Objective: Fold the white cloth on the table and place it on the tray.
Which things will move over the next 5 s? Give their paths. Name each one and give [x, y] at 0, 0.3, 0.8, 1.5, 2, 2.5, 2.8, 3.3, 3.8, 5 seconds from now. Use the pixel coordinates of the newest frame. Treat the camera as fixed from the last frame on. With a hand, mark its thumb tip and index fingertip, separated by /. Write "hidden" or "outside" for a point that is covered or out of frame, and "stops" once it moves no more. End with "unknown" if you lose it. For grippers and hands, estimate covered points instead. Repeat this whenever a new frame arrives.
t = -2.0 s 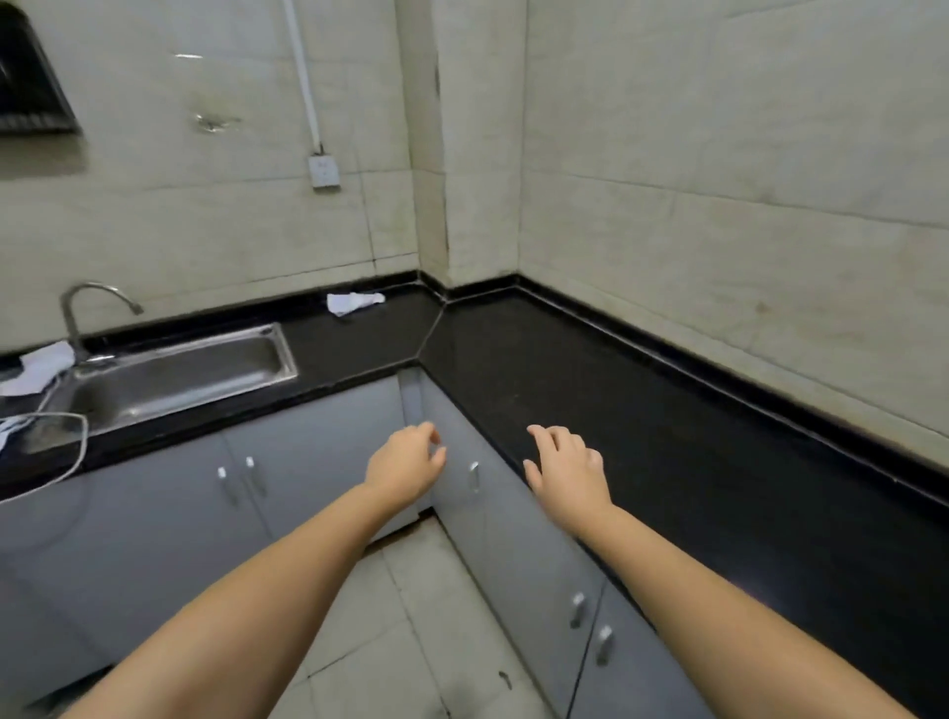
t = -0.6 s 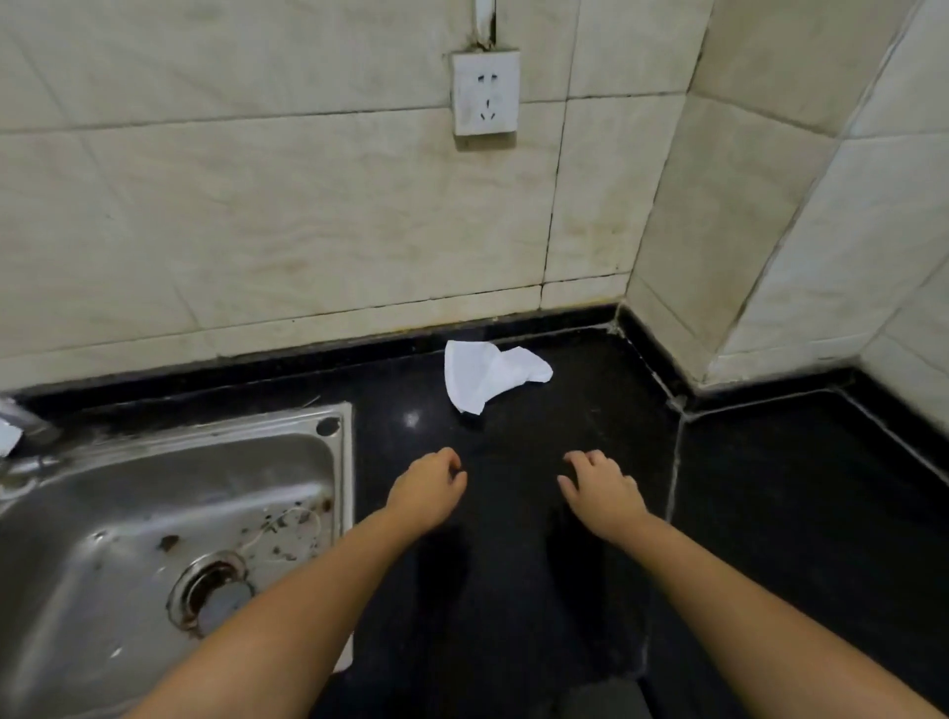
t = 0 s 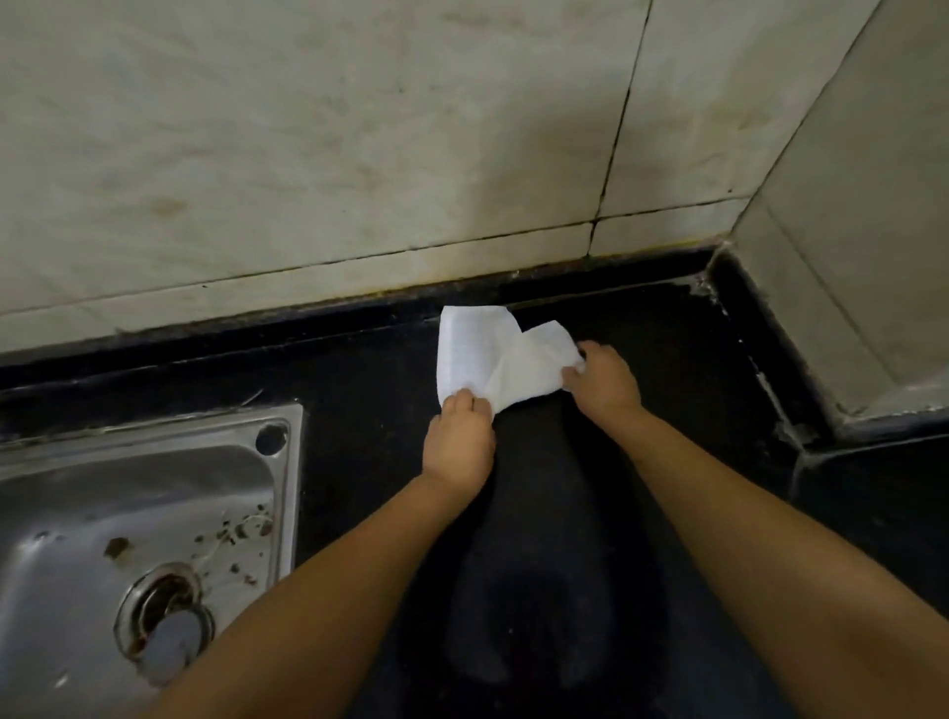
white cloth: [501, 360] [524, 385] [546, 565] [486, 708] outside [518, 661] [511, 664] [501, 679] [440, 537] [502, 617]
left hand: [486, 422]/[482, 408] [448, 391]/[461, 388] [378, 421]/[418, 436] [349, 666]/[365, 668] [386, 698]/[392, 715] [415, 578]/[420, 571] [398, 631]/[370, 619] [397, 669]/[386, 674] [380, 531]/[384, 534] [465, 548]/[447, 529]
right hand: [566, 368]/[578, 349] [593, 391]/[592, 394] [724, 466]/[682, 446] outside outside [628, 605]/[622, 597] [512, 572]/[502, 543] [428, 593]/[423, 583] [499, 513]/[501, 513] [553, 566]/[570, 544]

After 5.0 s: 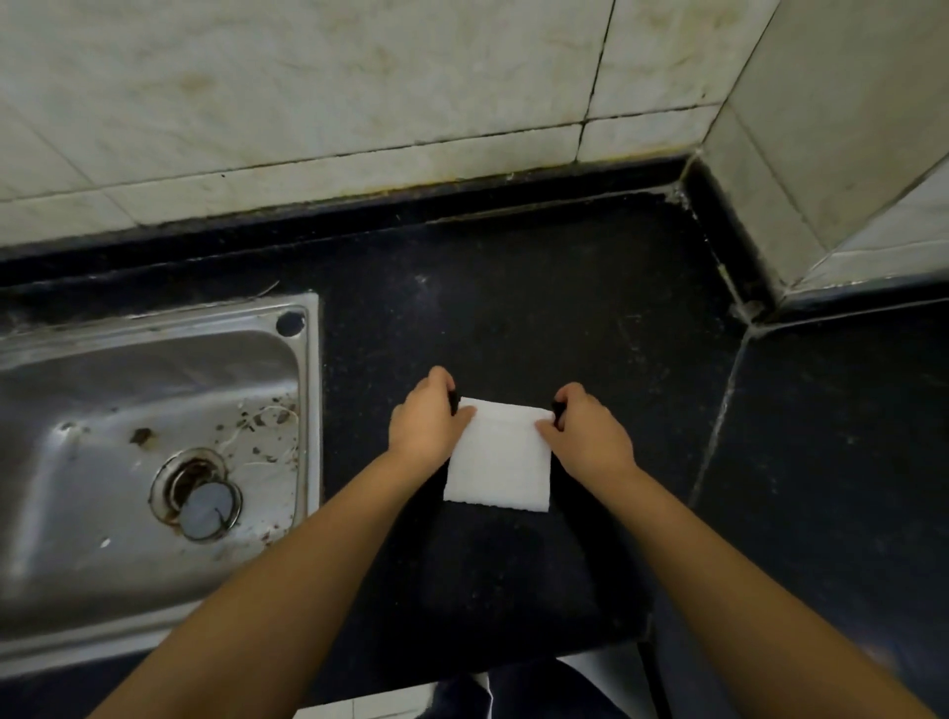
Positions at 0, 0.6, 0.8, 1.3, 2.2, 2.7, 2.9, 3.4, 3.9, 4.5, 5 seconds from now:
white cloth: [501, 455] [509, 446] [538, 486] outside hidden hidden hidden hidden hidden hidden hidden
left hand: [469, 401]/[454, 388] [479, 431]/[471, 432] [515, 466]/[520, 454] outside unknown
right hand: [544, 412]/[557, 398] [543, 447]/[551, 454] [561, 505]/[559, 498] outside unknown

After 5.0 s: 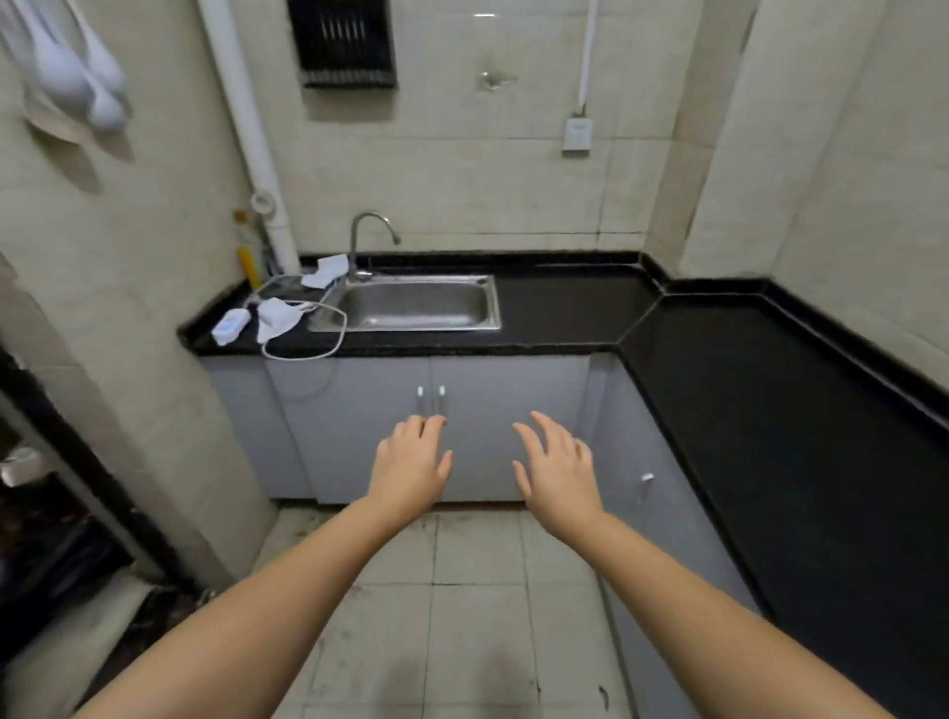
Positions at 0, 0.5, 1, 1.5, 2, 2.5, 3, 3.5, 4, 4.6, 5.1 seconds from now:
white cloth: [276, 317] [276, 317] [276, 317] [276, 317] [281, 315] [300, 288] [399, 283] [540, 274] [591, 288] [596, 306] [596, 312]
left hand: [450, 446]/[441, 416] [357, 392]/[346, 378] [297, 343]/[291, 337] [277, 329]/[273, 326] [272, 331]/[272, 333] [277, 262]/[281, 260] [361, 243]/[365, 256] [505, 253]/[509, 257] [559, 257]/[563, 258] [564, 304]/[566, 306] [557, 319]/[560, 320]
right hand: [517, 491]/[520, 450] [409, 389]/[404, 370] [340, 333]/[336, 323] [309, 317]/[296, 313] [310, 331]/[306, 322] [318, 262]/[317, 267] [432, 262]/[434, 270] [586, 253]/[581, 256] [634, 262]/[628, 263] [636, 314]/[630, 313] [639, 333]/[627, 331]

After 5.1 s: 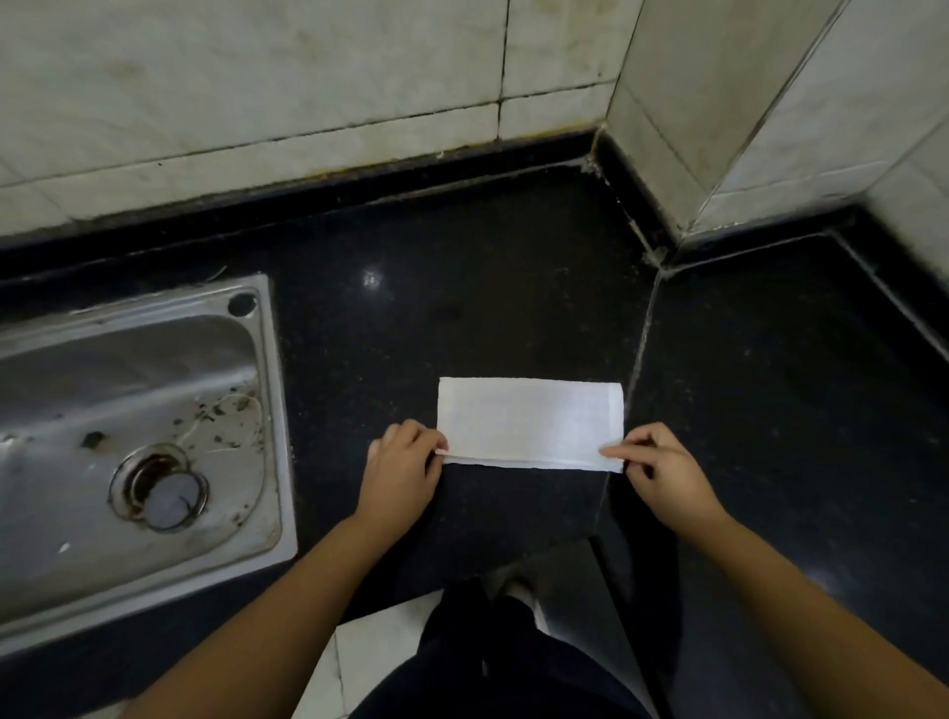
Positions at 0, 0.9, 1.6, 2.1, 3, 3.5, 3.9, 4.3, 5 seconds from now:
white cloth: [529, 424] [496, 380] [481, 446] [476, 415] [494, 442] [540, 414] [861, 680] hidden hidden
left hand: [439, 453]/[446, 445] [419, 354]/[409, 338] [457, 498]/[464, 497] [436, 383]/[436, 383] [466, 415]/[444, 401] [515, 400]/[510, 402] [805, 572]/[807, 591] outside unknown
right hand: [633, 469]/[603, 463] [463, 297]/[459, 291] [532, 494]/[529, 492] [505, 370]/[500, 373] [528, 429]/[546, 446] [580, 411]/[577, 416] [918, 708]/[917, 688] unknown

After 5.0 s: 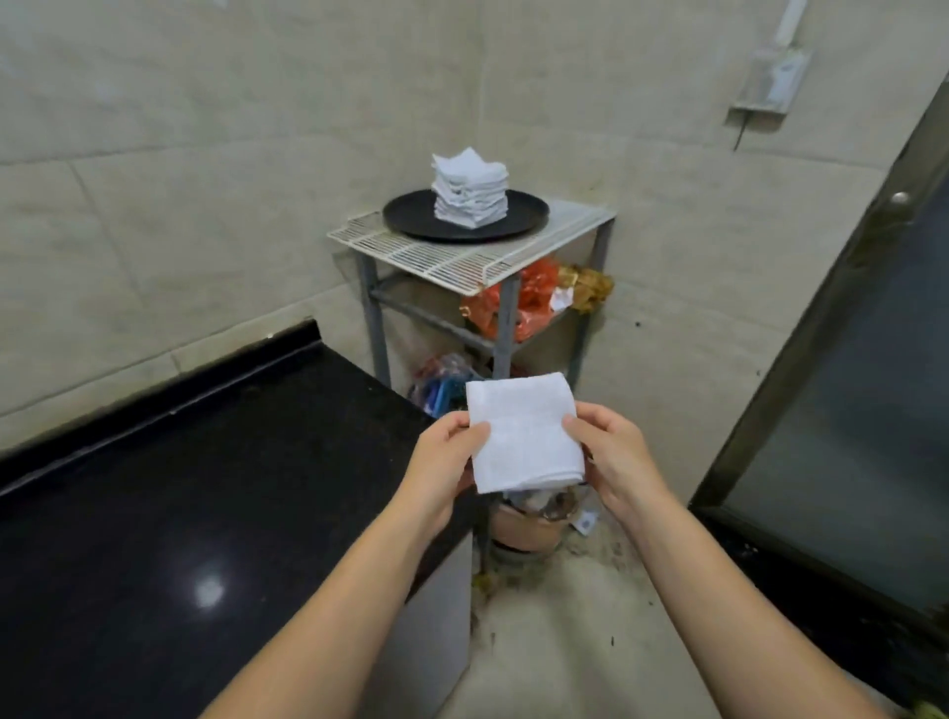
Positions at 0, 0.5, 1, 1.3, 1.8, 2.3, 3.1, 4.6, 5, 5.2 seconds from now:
white cloth: [525, 433] [502, 209] [480, 142] [476, 161] [498, 143] hidden hidden hidden hidden hidden
left hand: [486, 427]/[495, 423] [474, 214]/[473, 209] [453, 160]/[455, 155] [449, 179]/[435, 170] [399, 187]/[382, 182] outside unknown
right hand: [560, 421]/[553, 410] [521, 203]/[517, 192] [482, 151]/[479, 142] [477, 172]/[469, 163] [441, 137]/[425, 128] outside unknown

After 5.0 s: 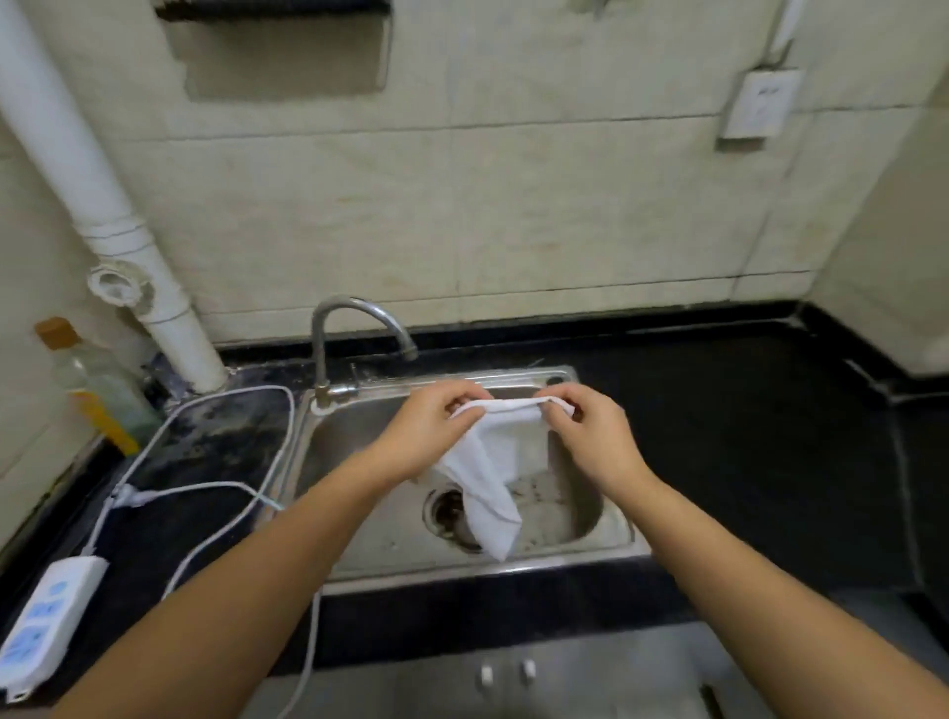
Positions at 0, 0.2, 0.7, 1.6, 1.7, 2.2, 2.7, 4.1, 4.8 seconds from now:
white cloth: [492, 460] [718, 478] outside outside [933, 438] [867, 464] [860, 481] [828, 469] [819, 484]
left hand: [480, 409]/[494, 404] [685, 445]/[700, 453] [905, 455]/[912, 471] [818, 353]/[821, 362] [805, 355]/[811, 362] [757, 439]/[771, 436] [747, 489]/[757, 492] [816, 502]/[818, 493] [763, 467]/[739, 461]
right hand: [545, 404]/[531, 402] [794, 448]/[772, 444] outside outside outside [930, 480]/[926, 479] [935, 546]/[918, 539] [836, 466]/[824, 466] [843, 490]/[856, 508]

